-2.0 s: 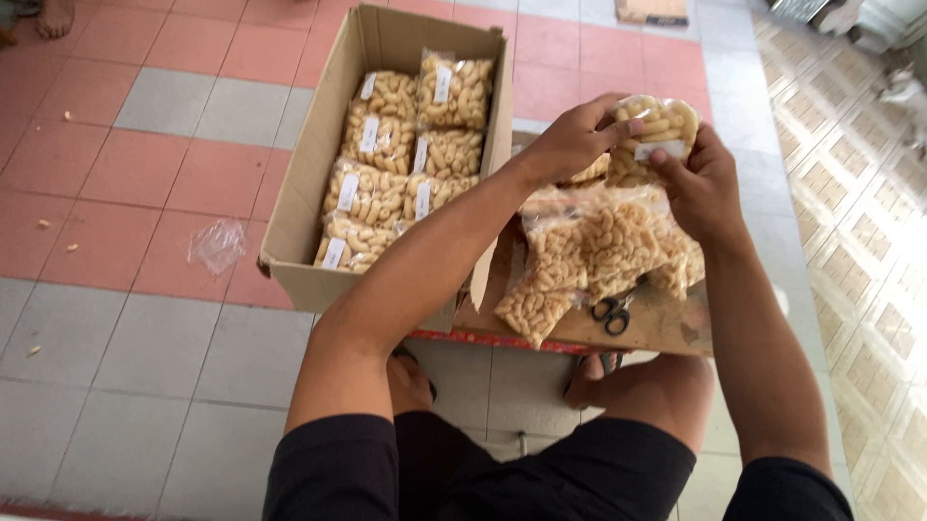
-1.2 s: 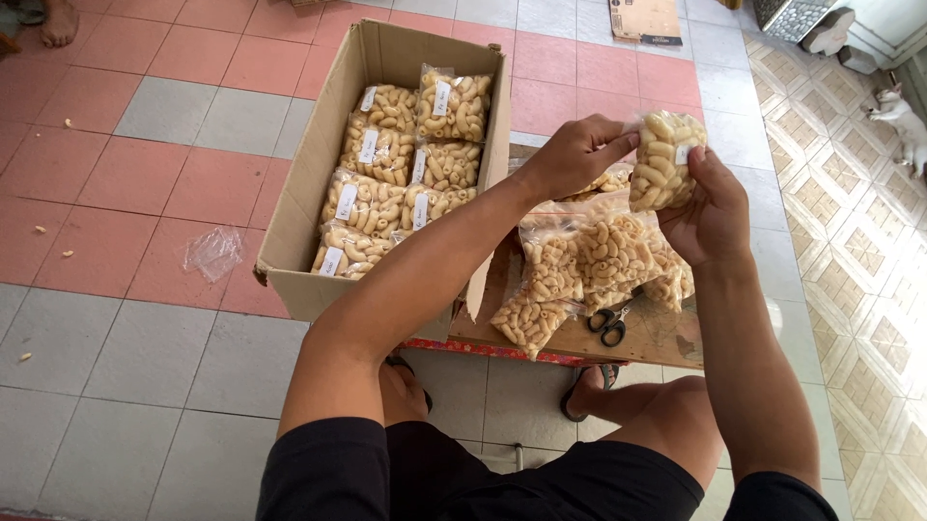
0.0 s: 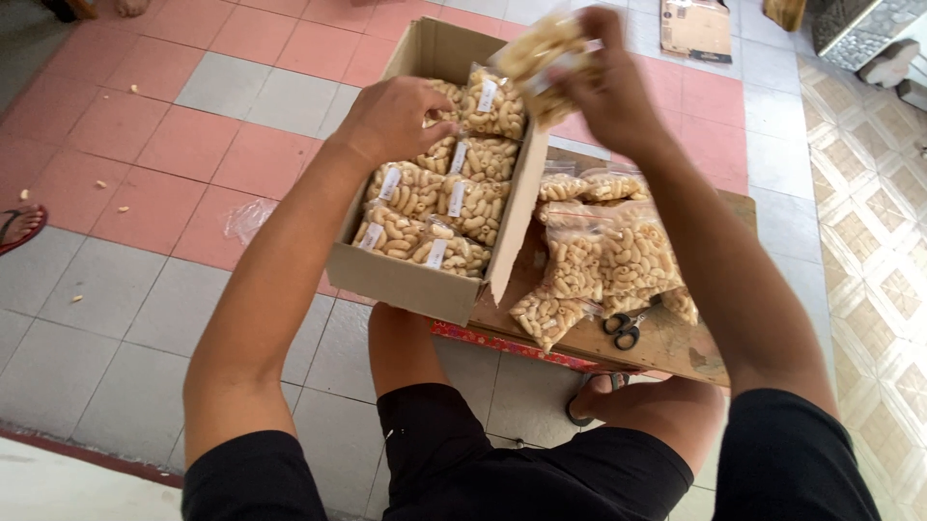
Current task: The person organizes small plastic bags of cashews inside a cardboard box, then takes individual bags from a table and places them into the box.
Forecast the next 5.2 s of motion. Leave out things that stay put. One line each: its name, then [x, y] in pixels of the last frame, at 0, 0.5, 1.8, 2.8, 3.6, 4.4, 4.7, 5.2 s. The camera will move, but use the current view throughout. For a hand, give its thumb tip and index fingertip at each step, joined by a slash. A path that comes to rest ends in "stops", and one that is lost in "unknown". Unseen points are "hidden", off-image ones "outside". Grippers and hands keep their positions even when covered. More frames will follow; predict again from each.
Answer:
labeled plastic bag of cashews: [547, 65] [473, 126] [470, 142] [469, 146] [512, 169] stops
left hand: [458, 126]/[447, 112] [412, 134]/[433, 70] [419, 134]/[430, 104] [430, 147]/[431, 114] [437, 150]/[440, 126] [586, 147]/[603, 144] [578, 178]/[594, 157] [481, 261]/[459, 267]
right hand: [556, 72]/[576, 31] [472, 112]/[474, 94] [422, 166]/[455, 89] [430, 150]/[456, 84] [490, 82]/[516, 31] [686, 207]/[709, 172] [638, 258]/[676, 205] [636, 251]/[661, 208]

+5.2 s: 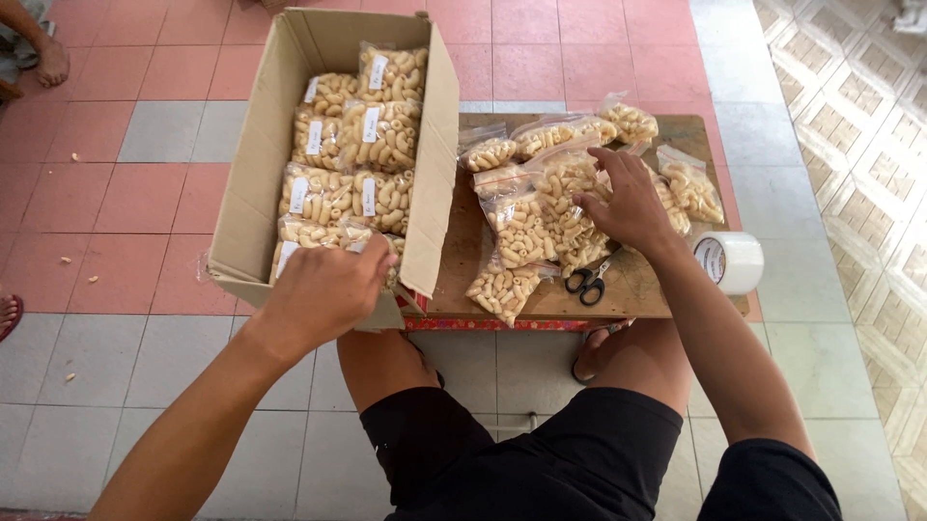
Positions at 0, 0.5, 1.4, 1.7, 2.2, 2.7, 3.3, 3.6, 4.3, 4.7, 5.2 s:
labeled plastic bag of cashews: [571, 181] [567, 182] [549, 149] [548, 156] [540, 177] [541, 166] [543, 152] [535, 158] [539, 154] [546, 125] [530, 125]
left hand: [390, 258]/[375, 269] [423, 257]/[414, 249] [538, 106]/[547, 116] [553, 117]/[560, 118] [562, 139]/[566, 128] [556, 107]/[561, 122] [546, 102]/[555, 112] [546, 102]/[552, 108] [558, 107]/[558, 110] [569, 125]/[563, 101] [553, 106]/[538, 116]
right hand: [576, 205]/[589, 154] [570, 196]/[585, 148] [576, 153]/[628, 102] [586, 139]/[610, 120] [571, 140]/[589, 120] [582, 124]/[599, 117] [610, 99]/[605, 106] [588, 108]/[601, 102] [576, 80]/[574, 75] [592, 80]/[588, 77] [522, 200]/[555, 99]

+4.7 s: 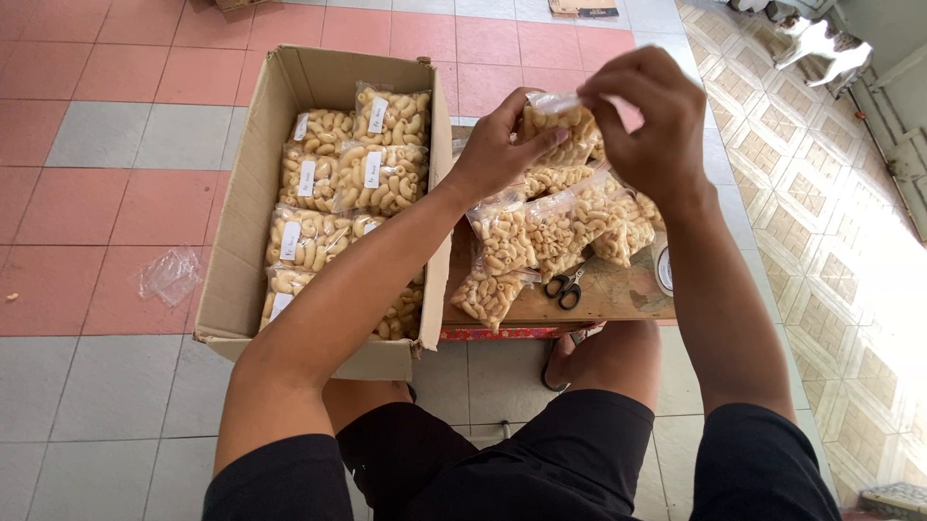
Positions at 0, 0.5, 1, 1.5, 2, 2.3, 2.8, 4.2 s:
labeled plastic bag of cashews: [561, 130] [545, 127] [592, 126] [572, 133] [568, 138] [568, 120] [586, 81] [368, 168]
left hand: [564, 135]/[555, 113] [547, 116]/[531, 126] [530, 95]/[530, 112] [552, 149]/[555, 103] [552, 133]/[547, 110] [522, 113]/[538, 94] [508, 108]/[517, 98] [291, 154]/[309, 142]
right hand: [588, 93]/[586, 90] [515, 205]/[554, 109] [608, 140]/[594, 107] [574, 162]/[624, 100] [563, 165]/[604, 79] [568, 151]/[590, 81] [593, 115]/[627, 28] [404, 159]/[362, 132]

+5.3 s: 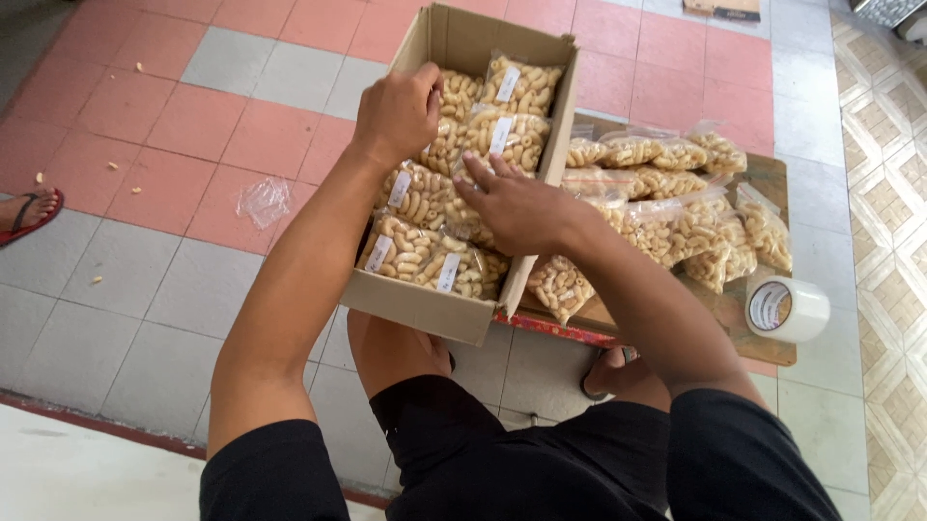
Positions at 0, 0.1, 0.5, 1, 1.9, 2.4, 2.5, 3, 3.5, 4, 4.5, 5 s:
labeled plastic bag of cashews: [478, 211] [473, 207] [470, 205] [468, 208] [465, 203] [475, 197] [475, 181] stops
left hand: [434, 93]/[434, 95] [434, 95]/[436, 96] [438, 99]/[436, 103] [438, 101]/[438, 104] [441, 109]/[438, 110] [447, 110]/[441, 109] [458, 110]/[451, 113] [591, 140]/[633, 147] [618, 156]/[621, 171] [576, 179]/[597, 156] [572, 192]/[601, 159] [582, 181]/[610, 156]
right hand: [499, 214]/[451, 174] [509, 219]/[449, 179] [497, 228]/[450, 183] [493, 222]/[449, 182] [463, 231]/[456, 187] [481, 215]/[478, 199] [505, 217]/[505, 201] [708, 200]/[710, 183] [700, 238]/[704, 224] [637, 223]/[666, 186] [586, 223]/[623, 174] [604, 207]/[639, 160]

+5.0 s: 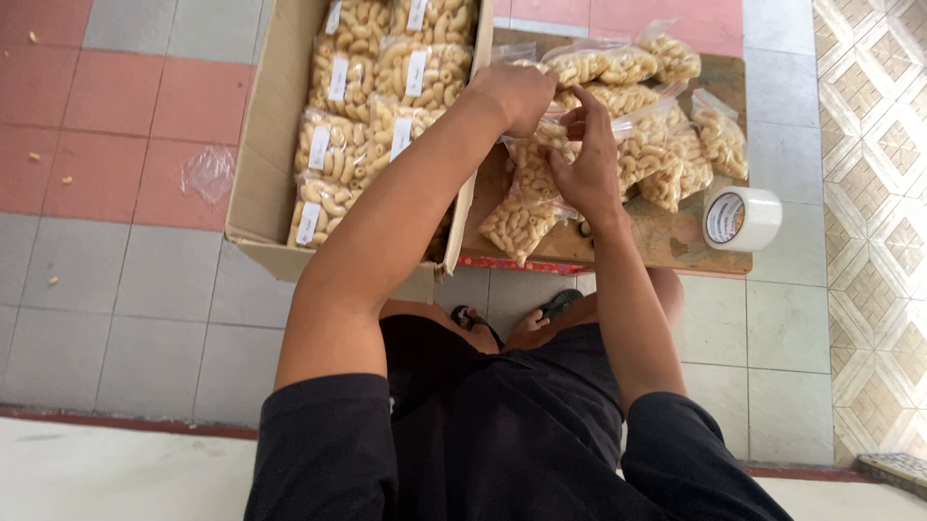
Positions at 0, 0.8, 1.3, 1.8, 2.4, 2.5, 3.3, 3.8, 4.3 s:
labeled plastic bag of cashews: [543, 159] [560, 137] [547, 159] [558, 159] [589, 144] [593, 145] [593, 152] [567, 149] [582, 151]
left hand: [520, 117]/[548, 84] [578, 82]/[591, 82] [589, 116]/[582, 110] [594, 122]/[607, 100] [599, 121]/[597, 100] [598, 104]/[597, 89] [608, 106]/[605, 91] [599, 95]/[588, 113] [593, 166]/[577, 143]
right hand: [544, 143]/[573, 86] [563, 155]/[588, 130] [564, 165]/[577, 146] [582, 137]/[601, 118] [631, 111]/[627, 114] [637, 110]/[632, 113] [644, 135]/[643, 128] [594, 151]/[615, 128] [616, 159]/[633, 139]

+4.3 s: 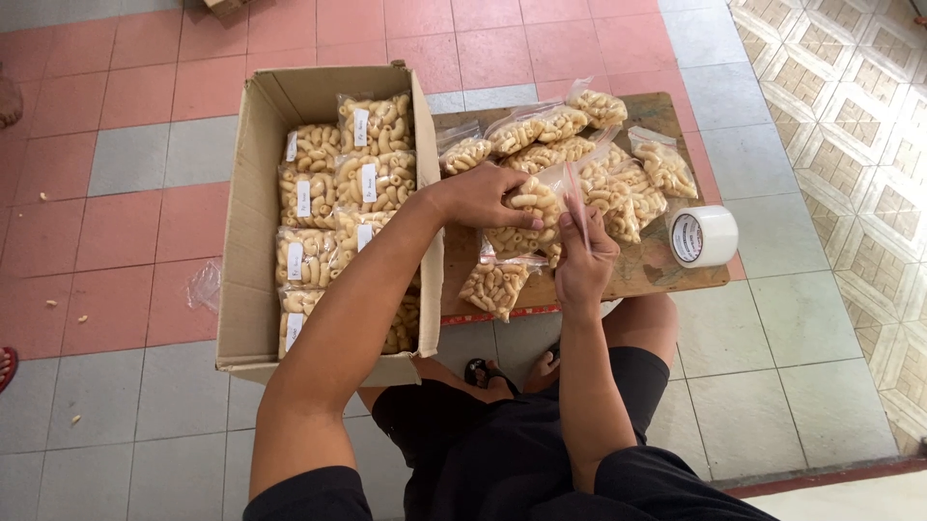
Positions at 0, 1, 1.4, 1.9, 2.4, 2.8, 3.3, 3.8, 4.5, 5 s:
labeled plastic bag of cashews: [532, 214] [525, 195] [553, 200] [548, 185] [553, 166] [485, 118] [356, 302] [368, 324] [393, 325] [393, 325]
left hand: [540, 230]/[524, 209] [542, 199]/[532, 170] [542, 169]/[544, 149] [545, 199]/[548, 154] [554, 203]/[553, 143] [439, 154]/[418, 103] [252, 239]/[257, 226] [335, 307]/[325, 282] [523, 206]/[523, 186] [506, 212]/[502, 199]
right hand: [562, 217]/[572, 196] [471, 239]/[554, 170] [553, 215]/[542, 201] [543, 212]/[599, 178] [562, 199]/[592, 159] [522, 146]/[515, 97] [359, 287]/[324, 275] [382, 346]/[377, 327] [540, 234]/[542, 220] [556, 232]/[573, 183]

